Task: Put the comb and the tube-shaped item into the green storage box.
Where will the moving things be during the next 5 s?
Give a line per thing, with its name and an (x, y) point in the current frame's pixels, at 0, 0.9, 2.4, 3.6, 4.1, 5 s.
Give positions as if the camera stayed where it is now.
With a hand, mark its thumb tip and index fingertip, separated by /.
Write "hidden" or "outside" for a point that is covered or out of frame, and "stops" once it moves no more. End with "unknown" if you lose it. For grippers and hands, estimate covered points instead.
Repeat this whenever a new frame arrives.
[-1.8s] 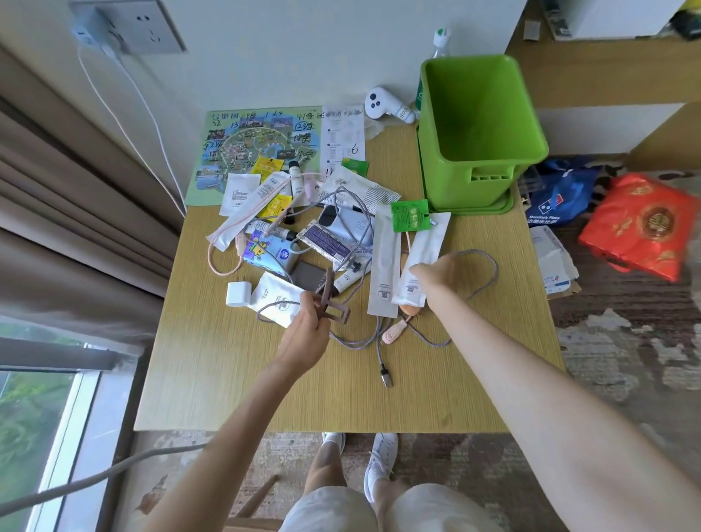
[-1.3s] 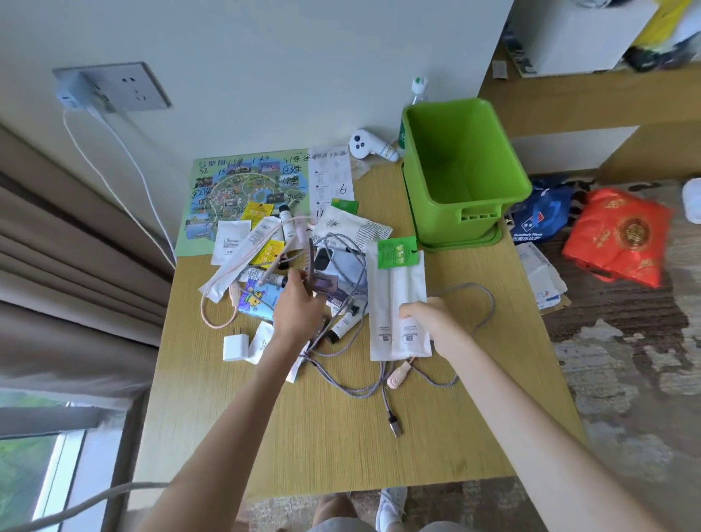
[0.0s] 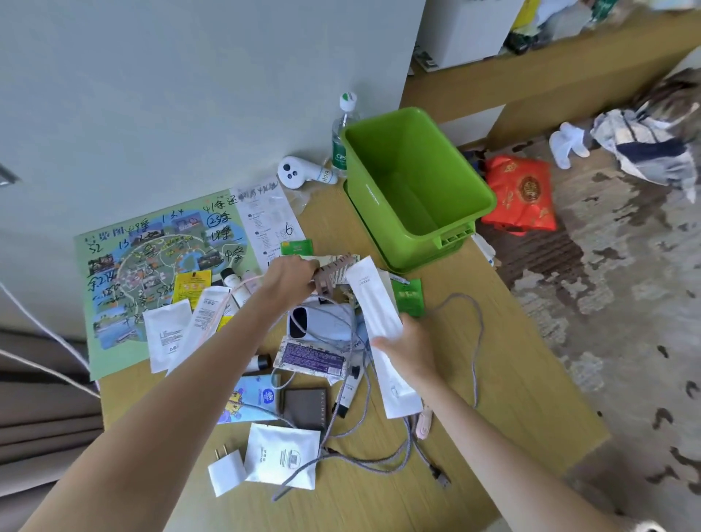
brown comb-like hair clip: (335, 270) (317, 158) (401, 158) (418, 187) stops
pair of long white packets: (383, 335) (437, 165) (397, 185) stops
wide white packet: (334, 274) (361, 193) (406, 207) stops
left hand: (311, 276)/(308, 269) (333, 186)/(336, 197) (408, 180)/(396, 173) (337, 220)/(342, 216) (289, 334)/(292, 316) (240, 270)/(222, 287)
right hand: (376, 341)/(394, 337) (449, 155)/(457, 133) (455, 168)/(455, 138) (417, 224)/(407, 200) (343, 283)/(335, 283) (295, 292)/(295, 275)

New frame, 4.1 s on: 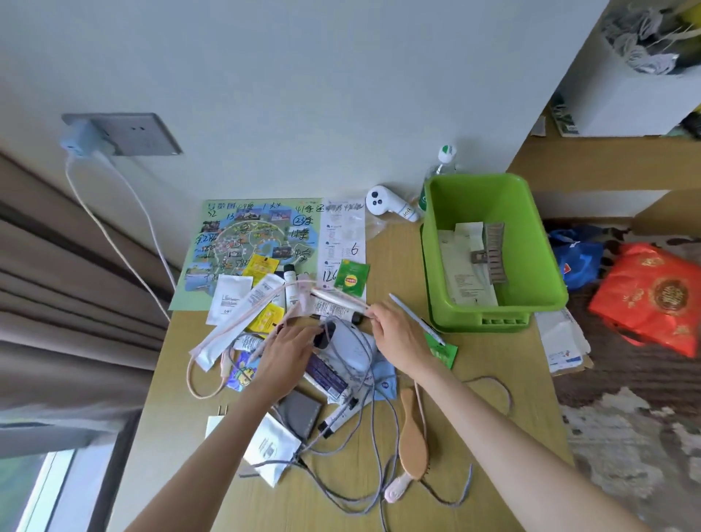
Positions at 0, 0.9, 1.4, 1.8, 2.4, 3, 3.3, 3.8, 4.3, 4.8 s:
long white packet and small sachet: (235, 315) (235, 315) (235, 315) (235, 315) (249, 314) (215, 308) (221, 315) (218, 312) (172, 284) (150, 289)
white tube with black cap: (290, 286) (292, 276) (275, 248) (220, 271) (247, 299) (197, 285) (208, 293) (212, 294) (153, 276) (126, 283)
bunch of white tubes: (333, 310) (328, 301) (336, 267) (293, 268) (293, 286) (272, 285) (278, 280) (267, 273) (243, 338) (236, 338)
left hand: (310, 342)/(321, 327) (300, 270)/(282, 278) (264, 231)/(263, 237) (230, 267)/(223, 269) (260, 306)/(241, 298) (216, 284)/(198, 288) (235, 303)/(199, 295) (235, 297)/(205, 309) (184, 268)/(174, 273) (148, 272)/(146, 279)
right hand: (374, 318)/(367, 315) (334, 308)/(341, 293) (339, 279)/(341, 273) (292, 277)/(300, 279) (306, 298)/(306, 297) (270, 296)/(285, 295) (274, 293)/(288, 295) (263, 265)/(275, 268) (262, 342)/(249, 313) (268, 338)/(254, 319)

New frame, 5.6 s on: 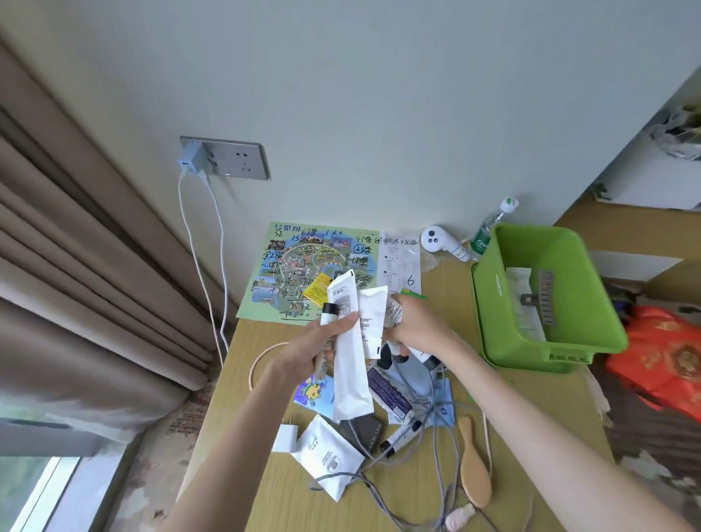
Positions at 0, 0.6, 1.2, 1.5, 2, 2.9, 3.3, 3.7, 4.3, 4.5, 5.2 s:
long white packet and small sachet: (353, 340) (412, 301) (473, 275) (482, 275) (555, 275) (525, 296) (501, 289) (510, 297) stops
white tube with black cap: (328, 320) (380, 281) (444, 253) (459, 251) (551, 253) (481, 251) (481, 254) (509, 250) (549, 347) (535, 334) (535, 334)
bunch of white tubes: (392, 327) (492, 291) (534, 319) (537, 331) (542, 341) stops
left hand: (360, 319)/(357, 333) (415, 280)/(408, 290) (481, 254)/(469, 263) (492, 254)/(480, 260) (574, 254)/(554, 254) (507, 252)/(486, 252) (506, 252)/(491, 254) (529, 249)/(509, 246) (546, 346)/(554, 344) (553, 330)/(558, 329) (440, 364)/(446, 357)
right hand: (380, 333)/(382, 306) (463, 280)/(469, 278) (536, 333)/(520, 311) (534, 346)/(519, 327) (601, 281)/(607, 271) (541, 288)/(545, 274) (506, 302)/(499, 308) (570, 270)/(569, 259) (605, 301)/(605, 287) (607, 300)/(607, 286) (516, 387)/(511, 381)

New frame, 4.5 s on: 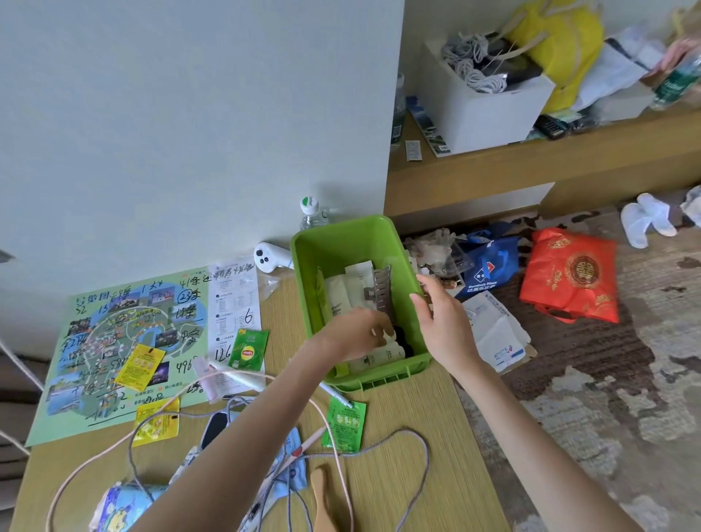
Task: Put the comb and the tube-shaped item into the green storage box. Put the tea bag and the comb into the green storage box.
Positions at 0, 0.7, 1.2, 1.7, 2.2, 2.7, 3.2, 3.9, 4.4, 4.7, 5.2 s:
wooden hairbrush: (321, 501) (321, 501) (321, 501) outside (327, 523) (224, 470) (215, 409) (160, 394) (124, 384) (94, 431) (102, 464)
green tea bag: (344, 424) (344, 424) (344, 424) (344, 424) (344, 424) (338, 421) (328, 422) (289, 354) (188, 352) (147, 375) (140, 372)
green Lipton tea bag: (249, 349) (249, 349) (249, 349) (249, 349) (249, 349) (249, 349) (249, 349) (251, 351) (130, 354) (101, 400) (115, 437)
left hand: (382, 339)/(390, 334) (258, 430)/(266, 418) (260, 458)/(269, 441) (344, 514)/(312, 473) (314, 482)/(308, 480) (205, 429)/(211, 448) (216, 385)/(206, 399) (254, 351)/(236, 343) (131, 352)/(114, 360) (100, 397)/(85, 409) (112, 432)/(109, 433)
right hand: (415, 294)/(417, 275) (332, 438)/(322, 435) (357, 464)/(352, 433) (387, 480)/(376, 460) (366, 470)/(361, 457) (327, 429)/(378, 399) (327, 433)/(332, 428) (276, 357)/(301, 340) (182, 355)/(194, 354) (143, 375)/(145, 358) (148, 377)/(132, 354)

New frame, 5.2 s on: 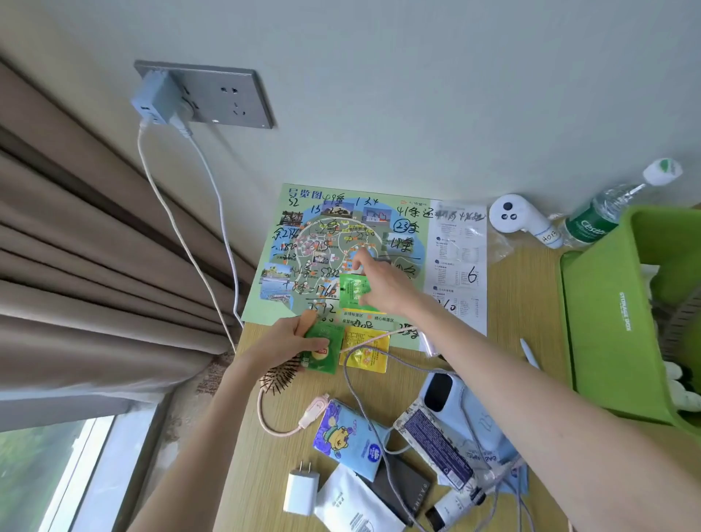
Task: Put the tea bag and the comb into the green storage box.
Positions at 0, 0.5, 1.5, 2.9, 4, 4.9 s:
wooden hairbrush: (287, 360) (293, 380) (414, 319) (641, 299) hidden outside
green tea bag: (355, 292) (360, 337) (491, 286) hidden (662, 280) (662, 280)
green Lipton tea bag: (322, 347) (331, 367) (442, 283) hidden (652, 277) (652, 277)
yellow tea bag: hidden hidden (484, 328) (640, 264) stops
yellow tea bag: (366, 350) (369, 365) (476, 328) hidden (626, 266) (626, 266)
left hand: (327, 342)/(316, 339) (334, 366)/(327, 356) (455, 282)/(426, 288) (669, 240)/(653, 256) (618, 327)/(620, 311) (499, 422)/(474, 383)
right hand: (363, 300)/(356, 271) (361, 349)/(365, 314) (485, 274)/(482, 260) outside outside (627, 516)/(621, 513)

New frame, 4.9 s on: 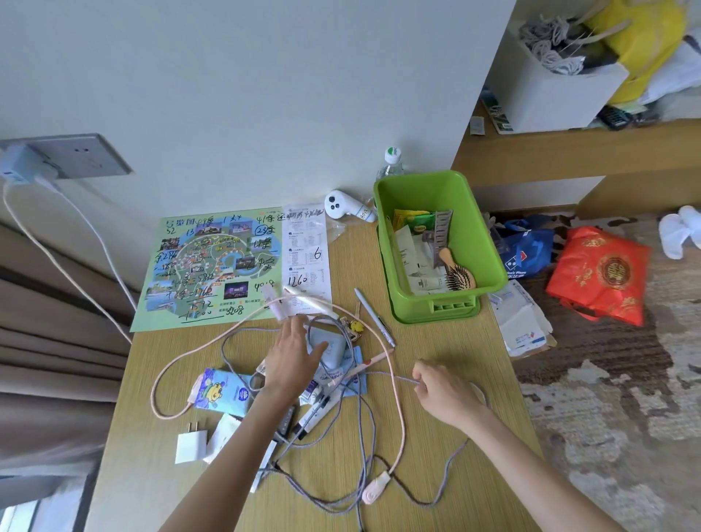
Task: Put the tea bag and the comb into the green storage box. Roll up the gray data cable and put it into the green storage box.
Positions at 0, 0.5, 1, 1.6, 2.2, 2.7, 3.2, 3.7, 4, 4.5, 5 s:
gray data cable: (358, 428) (348, 396) (321, 296) (243, 223) (217, 161) (307, 182) (256, 246) (216, 240) (239, 255) (215, 230) (239, 261)
left hand: (325, 341)/(308, 320) (320, 309)/(313, 307) (288, 234)/(287, 253) (210, 123)/(222, 157) (147, 179)/(174, 187) (276, 311)/(283, 308) (236, 246)/(254, 257) (189, 235)/(190, 253) (222, 220)/(240, 264) (181, 227)/(163, 252) (228, 259)/(221, 281)
right hand: (419, 378)/(417, 379) (332, 352)/(349, 330) (312, 333)/(310, 339) (216, 326)/(224, 297) (265, 142)/(264, 180) (319, 127)/(301, 156) (250, 364)/(237, 343) (311, 297)/(313, 312) (255, 252)/(264, 272) (335, 300)/(346, 307) (335, 255)/(331, 271)

